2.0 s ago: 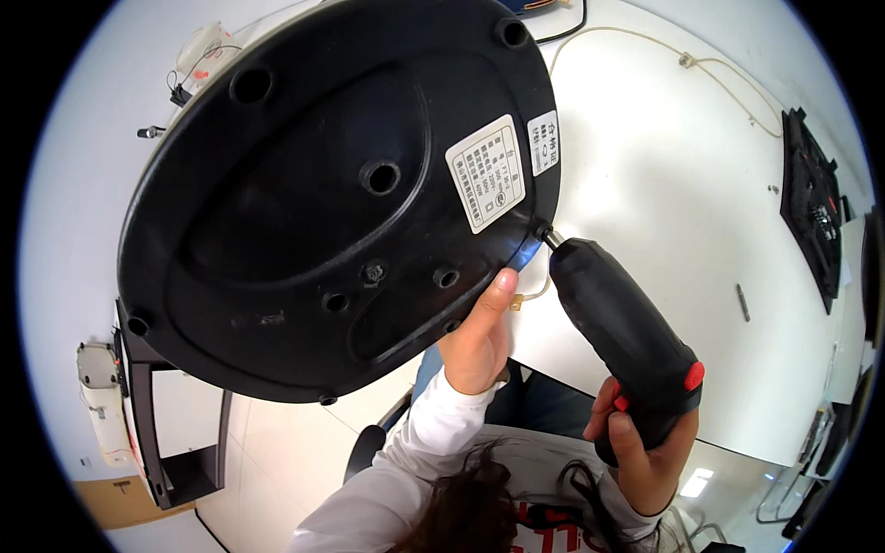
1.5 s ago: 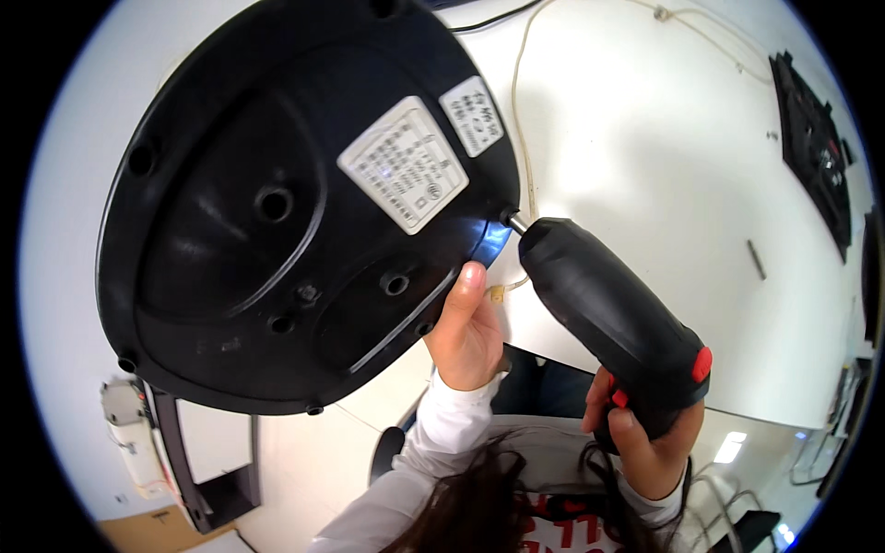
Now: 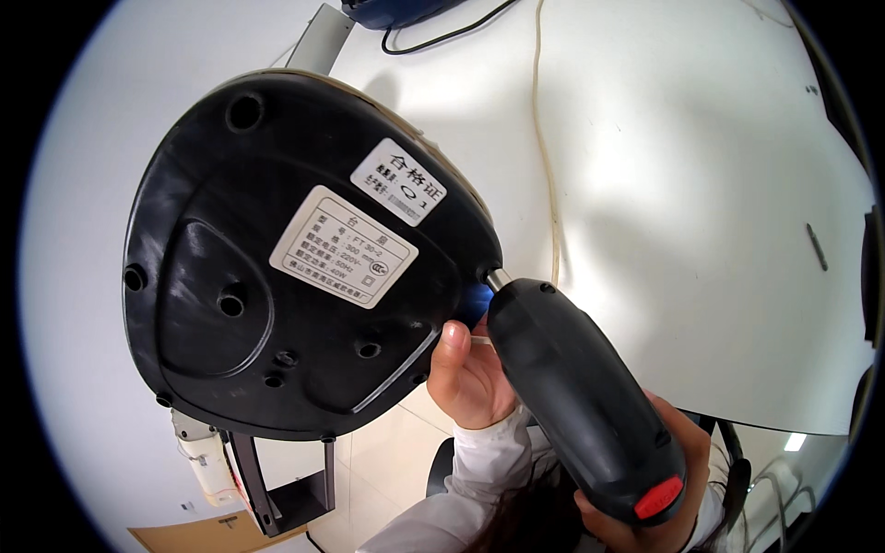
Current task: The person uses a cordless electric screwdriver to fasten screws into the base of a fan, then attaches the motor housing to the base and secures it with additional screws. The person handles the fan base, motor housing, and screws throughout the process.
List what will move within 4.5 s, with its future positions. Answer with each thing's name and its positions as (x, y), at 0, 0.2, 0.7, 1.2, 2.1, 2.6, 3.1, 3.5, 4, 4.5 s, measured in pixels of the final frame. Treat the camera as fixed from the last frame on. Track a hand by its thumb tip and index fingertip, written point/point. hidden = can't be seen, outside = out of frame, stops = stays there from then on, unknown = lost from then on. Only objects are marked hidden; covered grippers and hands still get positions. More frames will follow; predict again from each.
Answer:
white desk fan body with black underside: (297, 256) (305, 255) (341, 258) (354, 276) (369, 266) (368, 258) (338, 268) (247, 264) (275, 237) (350, 241)
black and red cordless screwdriver: (588, 398) (585, 399) (637, 373) (658, 353) (679, 317) (676, 317) (671, 336) (706, 314) (703, 267) (714, 255)
left hand: (431, 323)/(464, 277) (429, 323)/(463, 283) (517, 317)/(469, 270) (516, 310)/(483, 276) (531, 307)/(499, 269) (532, 300)/(498, 266) (498, 305)/(467, 278) (380, 305)/(370, 269) (417, 306)/(414, 281) (504, 283)/(464, 243)
right hand: (574, 503)/(643, 393) (573, 500)/(640, 395) (626, 454)/(675, 387) (678, 432)/(725, 324) (703, 404)/(750, 297) (700, 399)/(743, 295) (693, 409)/(736, 300) (715, 369)/(756, 286) (704, 332)/(727, 255) (772, 176)/(771, 130)

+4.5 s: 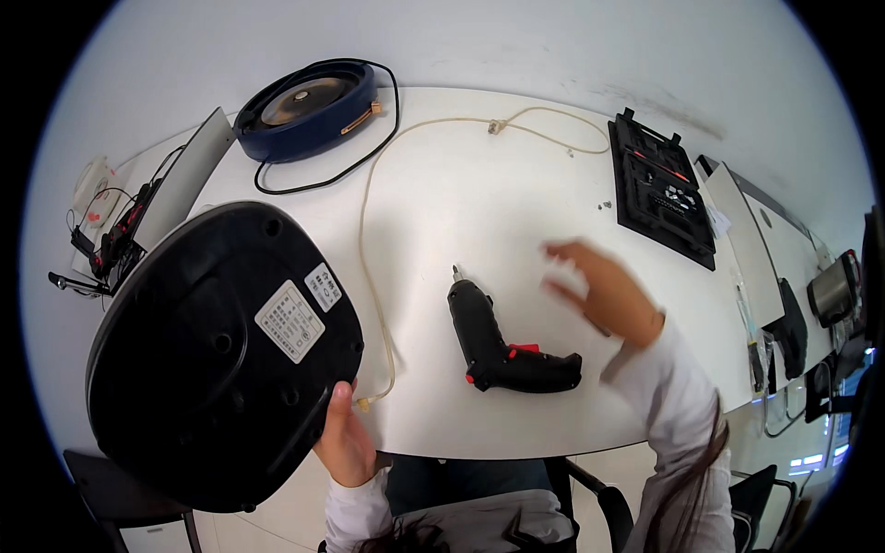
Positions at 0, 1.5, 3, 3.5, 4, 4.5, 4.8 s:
white desk fan body with black underside: (224, 353) (223, 278) (175, 259) (180, 260) (174, 275) (176, 294) (190, 292)
black and red cordless screwdriver: (492, 348) (492, 348) (492, 348) (492, 348) (492, 348) (507, 340) (451, 429)
small silver screw: hidden hidden (195, 316) (212, 318) (231, 312) (230, 331) (252, 329)
left hand: (341, 390)/(308, 361) (339, 371)/(304, 325) (224, 341)/(255, 290) (232, 345)/(256, 294) (224, 356)/(245, 311) (221, 357)/(241, 313) (244, 355)/(254, 313)
right hand: (553, 283)/(554, 249) (576, 116)/(578, 114) (208, 318)/(198, 313) (235, 329)/(214, 319) (473, 350)/(463, 280) (534, 385)/(530, 339) (461, 511)/(472, 440)

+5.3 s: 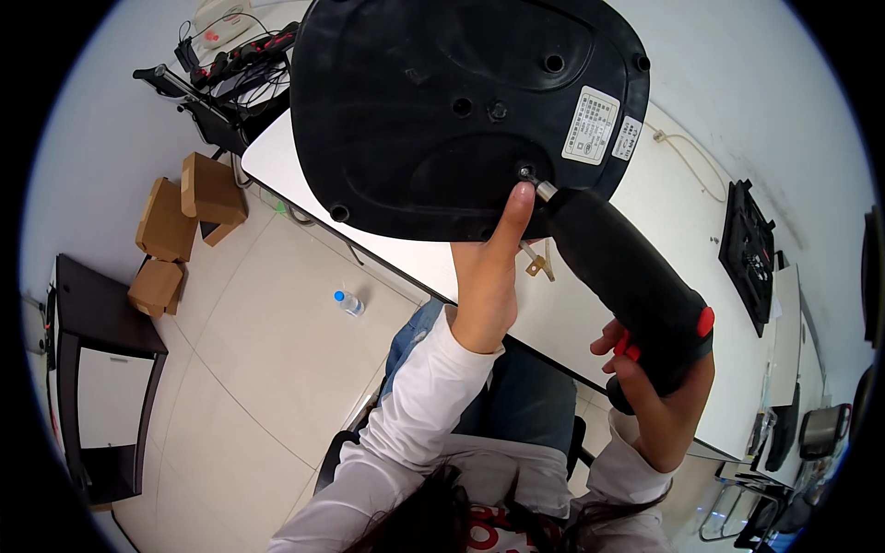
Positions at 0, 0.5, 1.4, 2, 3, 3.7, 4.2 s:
white desk fan body with black underside: (469, 105) (472, 112) (477, 122) (486, 137) (467, 162) (457, 173) (457, 173)
black and red cordless screwdriver: (633, 288) (631, 296) (635, 307) (620, 316) (571, 348) (551, 342) (547, 343)
small silver screw: (524, 171) (528, 180) (534, 192) hidden (530, 229) hidden hidden
left hand: (520, 189)/(506, 160) (519, 197)/(507, 166) (524, 208)/(513, 177) (536, 226)/(527, 203) (520, 247)/(520, 230) (506, 250)/(521, 238) (508, 252)/(519, 240)
right hand: (609, 363)/(647, 298) (605, 368)/(644, 306) (609, 374)/(649, 315) (600, 382)/(647, 323) (537, 404)/(594, 355) (523, 401)/(590, 346) (528, 400)/(585, 349)

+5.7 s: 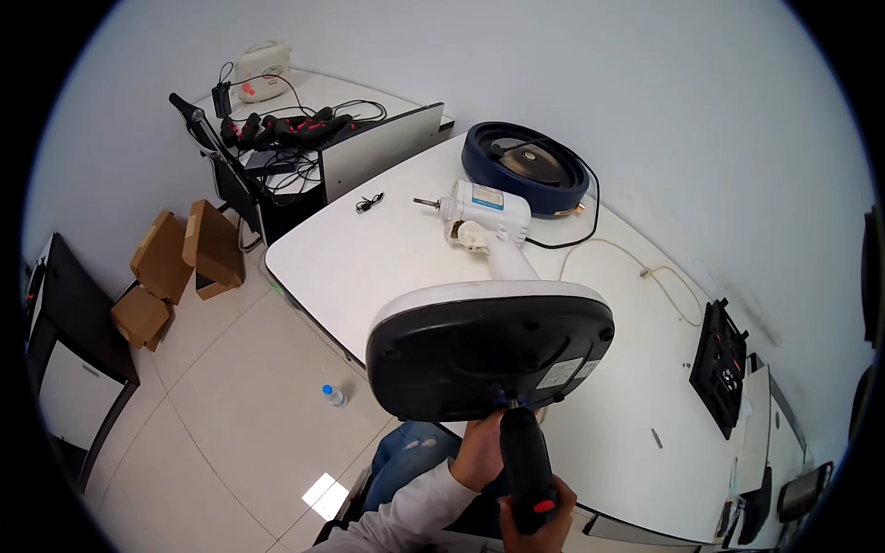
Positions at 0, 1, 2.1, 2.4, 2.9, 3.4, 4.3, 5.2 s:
white desk fan body with black underside: (492, 321) (533, 321) (546, 320) (536, 319) (528, 319) (493, 331) (445, 330) (464, 253)
black and red cordless screwdriver: (527, 467) (575, 467) (582, 469) (580, 471) (581, 483) (603, 495) (617, 430) (613, 424)
left hand: (513, 404)/(527, 393) (544, 407)/(539, 392) (553, 415)/(547, 393) (543, 413)/(538, 393) (538, 417)/(530, 393) (521, 417)/(529, 397) (446, 403)/(478, 367) (451, 310)/(492, 295)
right hand: (497, 506)/(547, 472) (539, 502)/(576, 484) (547, 506)/(557, 494) (544, 507)/(555, 495) (544, 522)/(561, 509) (558, 523)/(588, 501) (610, 462)/(638, 427) (602, 454)/(633, 418)

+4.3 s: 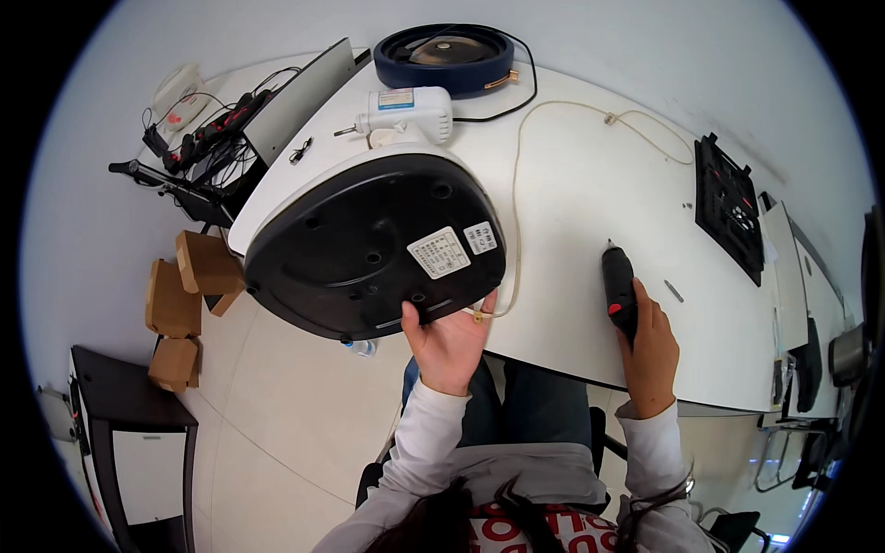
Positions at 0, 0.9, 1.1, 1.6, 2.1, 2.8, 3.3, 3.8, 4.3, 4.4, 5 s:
white desk fan body with black underside: (379, 232) (332, 147) (332, 166) (338, 206) (339, 220) (398, 229) (405, 225) (440, 134) (418, 136) (430, 133) (480, 142)
left hand: (403, 304)/(431, 258) (336, 204)/(390, 177) (339, 228)/(395, 199) (357, 279)/(387, 244) (371, 289)/(403, 254) (430, 303)/(466, 285) (459, 324)/(469, 304) (334, 311)/(354, 274) (369, 278)/(337, 265) (378, 279)/(344, 263) (441, 305)/(386, 282)
right hand: (625, 329)/(641, 282) (612, 321)/(632, 273) (613, 324)/(632, 274) (555, 325)/(575, 256) (439, 281)/(465, 186) (450, 116)/(441, 141) (398, 115)/(399, 138) (430, 4)/(434, 8) (391, 58)/(401, 21) (408, 54)/(420, 19) (483, 64)/(479, 43)

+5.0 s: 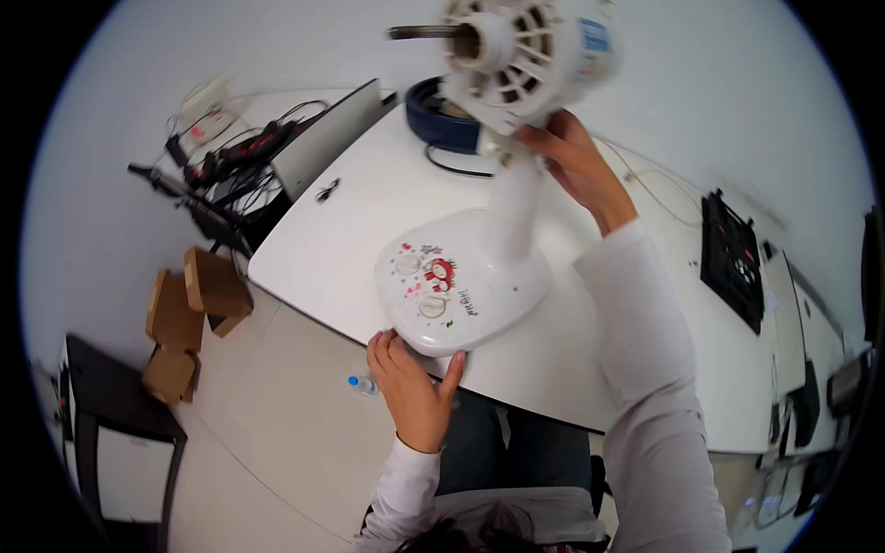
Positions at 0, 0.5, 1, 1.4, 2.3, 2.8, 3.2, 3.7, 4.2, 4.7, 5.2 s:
white desk fan body with black underside: (505, 207) (483, 189) (500, 189) (486, 188) (499, 187) (511, 197) (513, 188) stops
small metal screw: (671, 215) (671, 215) (671, 215) (671, 215) (615, 193) (534, 169) (532, 178) (528, 180) (530, 174) stops
left hand: (456, 358)/(405, 334) (449, 389)/(437, 381) (498, 145)/(485, 112) (487, 128)/(473, 110) (515, 174)/(491, 136) (520, 187)/(481, 137) (518, 184)/(496, 150) (518, 185)/(491, 150) (514, 186)/(486, 152) (514, 185)/(490, 158) (521, 184)/(492, 159)
right hand: (515, 134)/(508, 107) (485, 107)/(467, 114) (545, 154)/(520, 123) (687, 223)/(686, 215) (628, 178)/(627, 179) (540, 172)/(547, 152) (536, 174)/(539, 158) (533, 175)/(539, 163) stops

